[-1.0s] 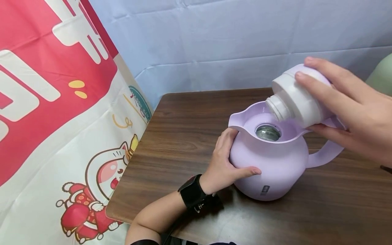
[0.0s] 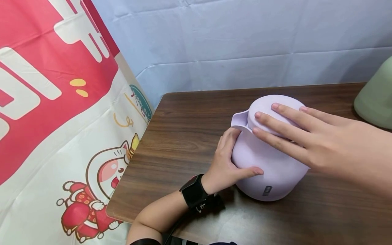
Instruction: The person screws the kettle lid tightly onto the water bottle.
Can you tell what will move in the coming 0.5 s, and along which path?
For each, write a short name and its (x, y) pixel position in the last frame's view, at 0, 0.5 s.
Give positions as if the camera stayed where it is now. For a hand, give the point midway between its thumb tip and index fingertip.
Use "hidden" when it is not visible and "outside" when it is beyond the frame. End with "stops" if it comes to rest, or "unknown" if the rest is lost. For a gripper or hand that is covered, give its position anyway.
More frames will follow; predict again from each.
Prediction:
right hand: (299, 150) (279, 120)

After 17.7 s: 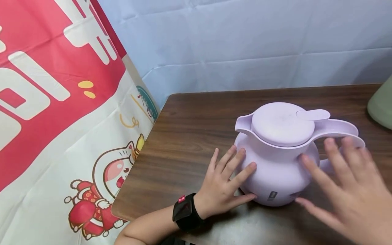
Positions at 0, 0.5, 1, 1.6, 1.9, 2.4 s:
purple thermos kettle: (277, 165) (274, 145) (268, 111) (263, 87) (262, 83) (265, 82)
purple kettle lid: (283, 123) (279, 103) (273, 68) (267, 48) (266, 44) (269, 42)
left hand: (261, 180) (260, 160) (258, 120) (256, 95) (256, 90) (259, 89)
right hand: (307, 184) (294, 162) (282, 119) (277, 95) (276, 88) (280, 86)

